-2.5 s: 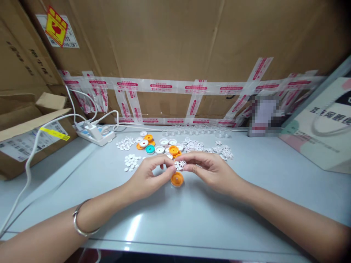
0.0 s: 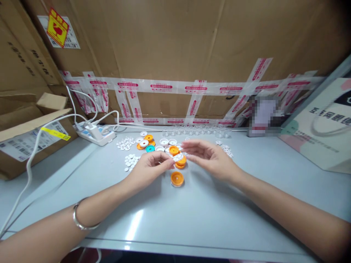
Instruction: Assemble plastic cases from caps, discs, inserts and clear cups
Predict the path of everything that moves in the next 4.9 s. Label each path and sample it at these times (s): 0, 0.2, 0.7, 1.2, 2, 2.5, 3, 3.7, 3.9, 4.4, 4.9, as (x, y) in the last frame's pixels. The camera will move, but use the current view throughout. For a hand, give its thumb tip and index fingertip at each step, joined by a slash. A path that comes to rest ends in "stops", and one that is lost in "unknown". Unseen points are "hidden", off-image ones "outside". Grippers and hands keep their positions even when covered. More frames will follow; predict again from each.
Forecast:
white perforated insert stack: (178, 157) (175, 156) (176, 157) (176, 157) (177, 159) (178, 160) (180, 164) (179, 165) (180, 165) (178, 162) (177, 161)
small white perforated insert: hidden hidden hidden (197, 144) (193, 143) (186, 148) (183, 161) (180, 163) (180, 164) (179, 162) (178, 161)
left hand: (175, 160)/(174, 166) (173, 159)/(170, 162) (173, 161)/(170, 162) (173, 161)/(170, 163) (173, 161)/(171, 164) (174, 162)/(171, 165) (177, 165)/(173, 167) (178, 165)/(174, 166) (178, 164)/(174, 167) (176, 162)/(173, 163) (174, 165)/(178, 158)
right hand: (189, 154)/(184, 144) (204, 134)/(203, 133) (196, 146)/(196, 146) (197, 144)/(198, 144) (194, 142)/(194, 139) (190, 149)/(187, 142) (184, 167)/(180, 146) (180, 169)/(177, 150) (179, 171)/(176, 153) (177, 169)/(175, 160) (181, 159)/(175, 157)

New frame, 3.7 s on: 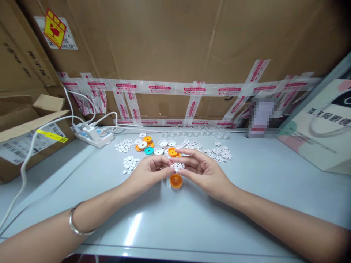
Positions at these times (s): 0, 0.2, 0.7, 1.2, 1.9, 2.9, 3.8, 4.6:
white perforated insert stack: (178, 167) (179, 168) (177, 165) (176, 163) (176, 165) (183, 154) (177, 179) (176, 179)
small white perforated insert: (179, 166) (179, 167) (178, 164) (176, 163) (176, 164) (184, 154) hidden hidden
left hand: (177, 168)/(173, 168) (177, 167)/(173, 170) (175, 165)/(172, 165) (173, 168)/(177, 160) (173, 170)/(179, 162) (177, 191)/(175, 174) (178, 189)/(177, 181) (179, 191)/(176, 180)
right hand: (179, 172)/(175, 152) (178, 174)/(175, 156) (176, 172)/(174, 163) (180, 162)/(174, 159) (180, 162)/(175, 163) (184, 158)/(182, 152) (178, 181)/(176, 184) (178, 182)/(176, 183)

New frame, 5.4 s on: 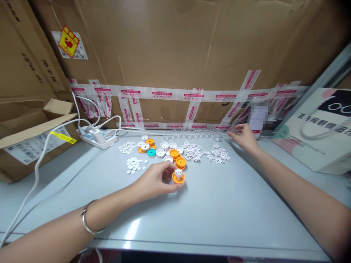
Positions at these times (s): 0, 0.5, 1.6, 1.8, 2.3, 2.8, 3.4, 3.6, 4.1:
white perforated insert stack: (178, 173) (181, 165) (182, 165) (181, 165) (177, 156) (175, 158) (170, 166) (170, 167) (173, 164)
orange and white case base: (178, 178) (181, 171) (181, 173) (180, 173) (178, 163) (178, 166) (176, 169) (173, 176) (177, 170)
clear plastic cup: (227, 137) (187, 153) (183, 163) (183, 163) (177, 153) (174, 155) (168, 165) (168, 164) (172, 163)
left hand: (180, 186)/(179, 176) (183, 178)/(187, 169) (184, 178)/(186, 172) (184, 179)/(186, 172) (179, 167)/(182, 161) (174, 160)/(177, 144) (178, 171)/(165, 165) (176, 168)/(166, 164) (176, 167)/(173, 157)
right hand: (225, 132)/(234, 127) (190, 154)/(189, 145) (185, 171)/(182, 162) (184, 172)/(182, 164) (184, 163)/(183, 144) (183, 162)/(176, 160) (179, 171)/(172, 166) (179, 170)/(172, 169) (181, 168)/(175, 166)

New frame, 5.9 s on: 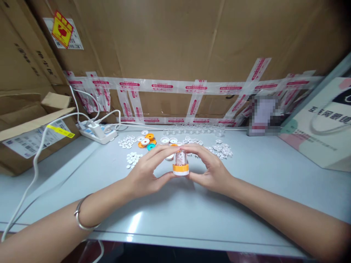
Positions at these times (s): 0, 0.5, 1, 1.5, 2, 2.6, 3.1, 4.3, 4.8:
white perforated insert stack: (180, 160) (177, 157) (172, 160) (176, 156) (175, 157) (174, 162) (175, 161) (177, 158) (176, 161)
clear plastic cup: (180, 156) (176, 155) (171, 158) (175, 154) (174, 156) (173, 160) (174, 160) (177, 156) (176, 159)
left hand: (176, 172)/(183, 150) (174, 168)/(179, 149) (178, 164)/(173, 156) (172, 153)/(175, 146) (174, 158)/(173, 150) (175, 164)/(175, 154) (173, 163)/(181, 152) (175, 155)/(179, 148) (175, 160)/(181, 154)
right hand: (186, 171)/(179, 150) (180, 169)/(172, 159) (174, 174)/(167, 162) (175, 169)/(168, 161) (176, 169)/(168, 160) (175, 173)/(167, 163) (175, 174)/(170, 173) (182, 164)/(173, 161) (183, 167)/(173, 170)

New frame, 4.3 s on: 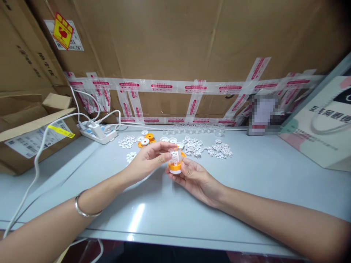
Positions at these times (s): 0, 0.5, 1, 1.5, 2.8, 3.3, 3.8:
white perforated insert stack: (175, 157) (173, 161) (176, 151) (173, 157) (266, 138) (276, 136) hidden
orange and white case base: (175, 168) (175, 172) (178, 161) (174, 167) (259, 142) (272, 140) (275, 139)
clear plastic cup: (175, 156) (173, 158) (177, 149) (172, 154) (268, 136) (277, 134) hidden
left hand: (173, 155)/(178, 147) (173, 160)/(180, 154) (174, 165)/(179, 140) (171, 167)/(177, 147) (170, 165)/(178, 149) (145, 134)/(148, 129) (130, 136)/(132, 137)
right hand: (180, 163)/(172, 161) (181, 166)/(171, 170) (182, 156)/(173, 158) (180, 163)/(169, 162) (252, 142)/(262, 132) (269, 140)/(273, 131) (279, 131)/(296, 120)

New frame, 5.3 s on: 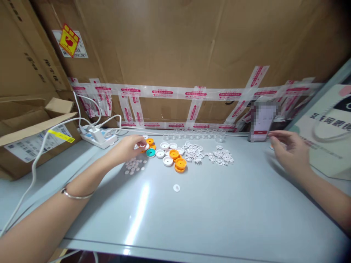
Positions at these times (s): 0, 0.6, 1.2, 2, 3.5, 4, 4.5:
round white cap: (144, 145) (147, 142) (178, 186) stops
left hand: (146, 148)/(146, 148) (147, 147)/(148, 150) (171, 185)/(176, 191) (111, 161)/(112, 162) (177, 184)/(178, 185) (175, 189)/(178, 191) (169, 187)/(176, 188)
right hand: (269, 139)/(269, 133) (208, 156)/(201, 152) (183, 197)/(177, 179) (186, 190)/(180, 182) (181, 195)/(176, 183) (181, 195)/(175, 183) (181, 194)/(175, 178)

